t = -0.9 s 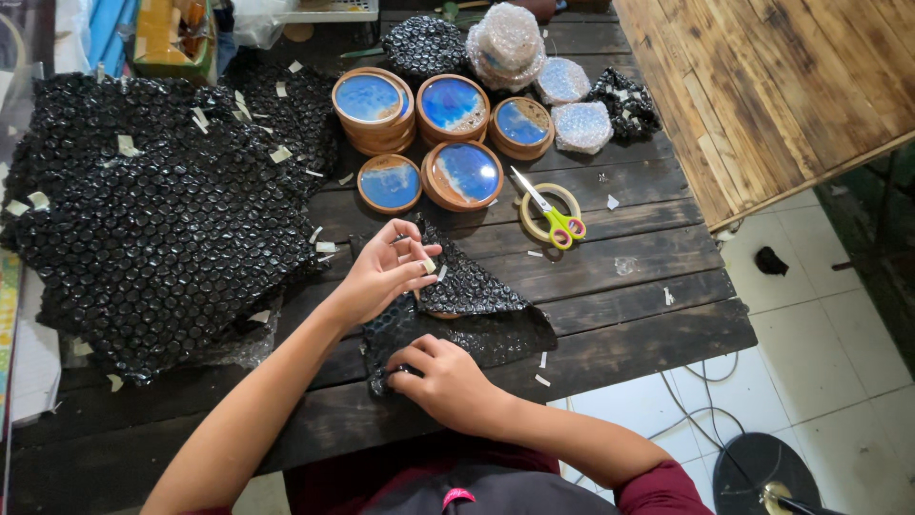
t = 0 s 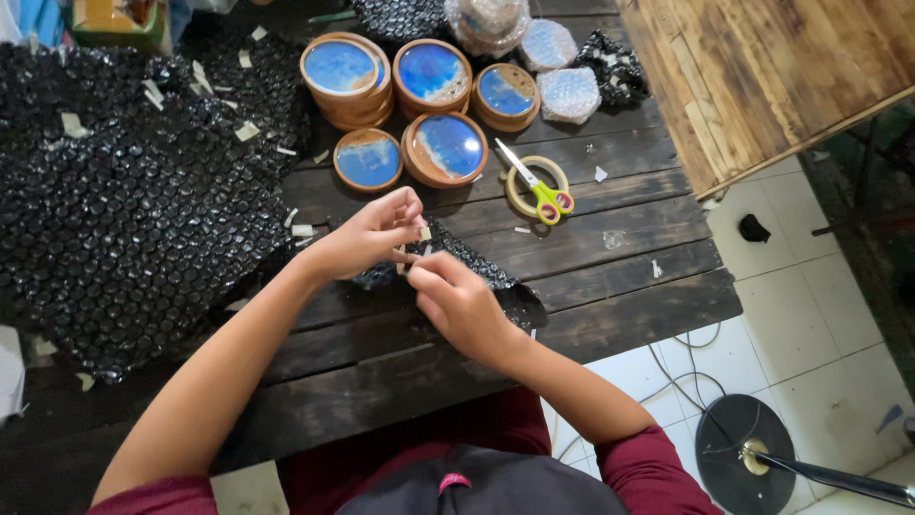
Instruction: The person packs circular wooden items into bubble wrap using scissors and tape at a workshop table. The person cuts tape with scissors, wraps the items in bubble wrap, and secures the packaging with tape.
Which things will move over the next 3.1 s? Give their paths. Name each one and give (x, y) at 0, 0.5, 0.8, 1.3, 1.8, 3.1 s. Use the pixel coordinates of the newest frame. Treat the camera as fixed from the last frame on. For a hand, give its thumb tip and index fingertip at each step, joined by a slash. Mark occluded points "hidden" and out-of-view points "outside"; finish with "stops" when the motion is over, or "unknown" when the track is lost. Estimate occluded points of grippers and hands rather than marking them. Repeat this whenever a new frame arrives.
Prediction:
black bubble wrap around wooden coaster: (440, 269) (436, 265) (434, 268) (438, 272) (443, 268) (466, 235)
small strip of masking tape: (425, 232) (418, 221) (419, 222) (449, 219) (436, 214) (461, 185)
left hand: (424, 232)/(409, 222) (418, 217)/(410, 213) (418, 220)/(410, 217) (434, 212)/(438, 225) (424, 209)/(424, 221) (450, 174)/(446, 181)
right hand: (421, 284)/(407, 284) (448, 249)/(458, 224) (444, 249)/(451, 223) (442, 247)/(461, 220) (451, 242)/(463, 217) (460, 194)/(468, 173)

